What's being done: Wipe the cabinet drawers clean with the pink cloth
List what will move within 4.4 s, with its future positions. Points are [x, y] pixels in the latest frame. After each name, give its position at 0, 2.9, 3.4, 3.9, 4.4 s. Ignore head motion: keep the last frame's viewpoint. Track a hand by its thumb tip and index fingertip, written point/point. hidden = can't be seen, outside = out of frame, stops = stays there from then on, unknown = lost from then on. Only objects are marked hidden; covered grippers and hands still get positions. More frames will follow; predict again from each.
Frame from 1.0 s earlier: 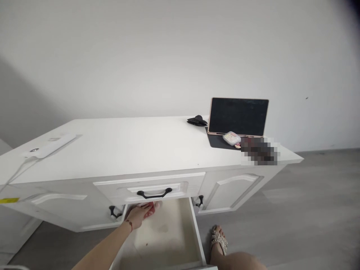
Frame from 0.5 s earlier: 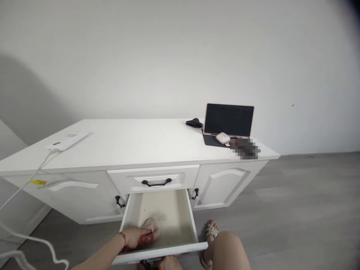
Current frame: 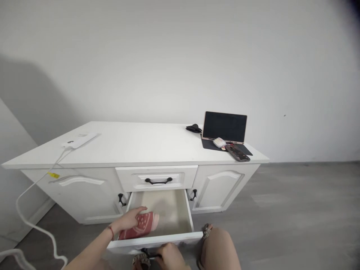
pink patterned cloth: [142, 225] [133, 221] [140, 227] [174, 225] [183, 214]
white drawer with black handle: [160, 227] [158, 208] stops
left hand: [135, 224]/[147, 211] [131, 216]/[129, 215] [145, 222]/[139, 220] [175, 219]/[172, 217] [178, 211]/[180, 207]
right hand: [158, 260]/[155, 257] [166, 232]/[161, 218] [164, 224]/[158, 222] [191, 200]/[189, 202] [193, 196]/[189, 203]

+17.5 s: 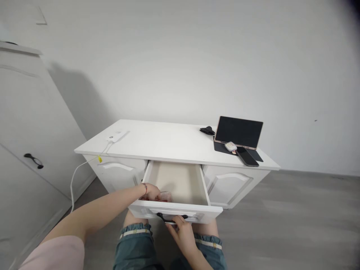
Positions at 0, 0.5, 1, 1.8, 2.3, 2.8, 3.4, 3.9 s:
pink patterned cloth: [161, 197] [144, 171] [122, 204] [161, 186] [199, 197] [181, 202] [148, 191] [183, 196]
white drawer with black handle: [175, 199] [174, 197] [174, 189] [174, 185] stops
left hand: [157, 203]/[164, 202] [138, 172]/[144, 165] [133, 201]/[129, 195] [166, 194]/[160, 183] [201, 206]/[207, 197] [173, 208]/[185, 206] [142, 201]/[156, 195] [178, 203]/[192, 198]
right hand: [169, 223]/[170, 224] [169, 216]/[171, 217] [170, 201]/[171, 201] [210, 191]/[212, 184] [219, 188]/[211, 185] [218, 188]/[211, 185] stops

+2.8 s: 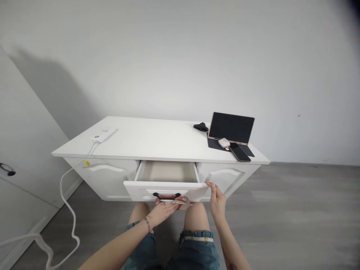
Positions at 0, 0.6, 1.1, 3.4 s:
pink patterned cloth: [175, 202] [140, 194] [177, 196] hidden
white drawer with black handle: [167, 185] [169, 185] [167, 185] [169, 169]
left hand: [168, 209]/[179, 205] [134, 205]/[149, 197] [173, 205]/[187, 198] unknown
right hand: [213, 186]/[206, 183] [212, 186]/[206, 183] [211, 185]/[206, 183] [180, 186]/[180, 182]

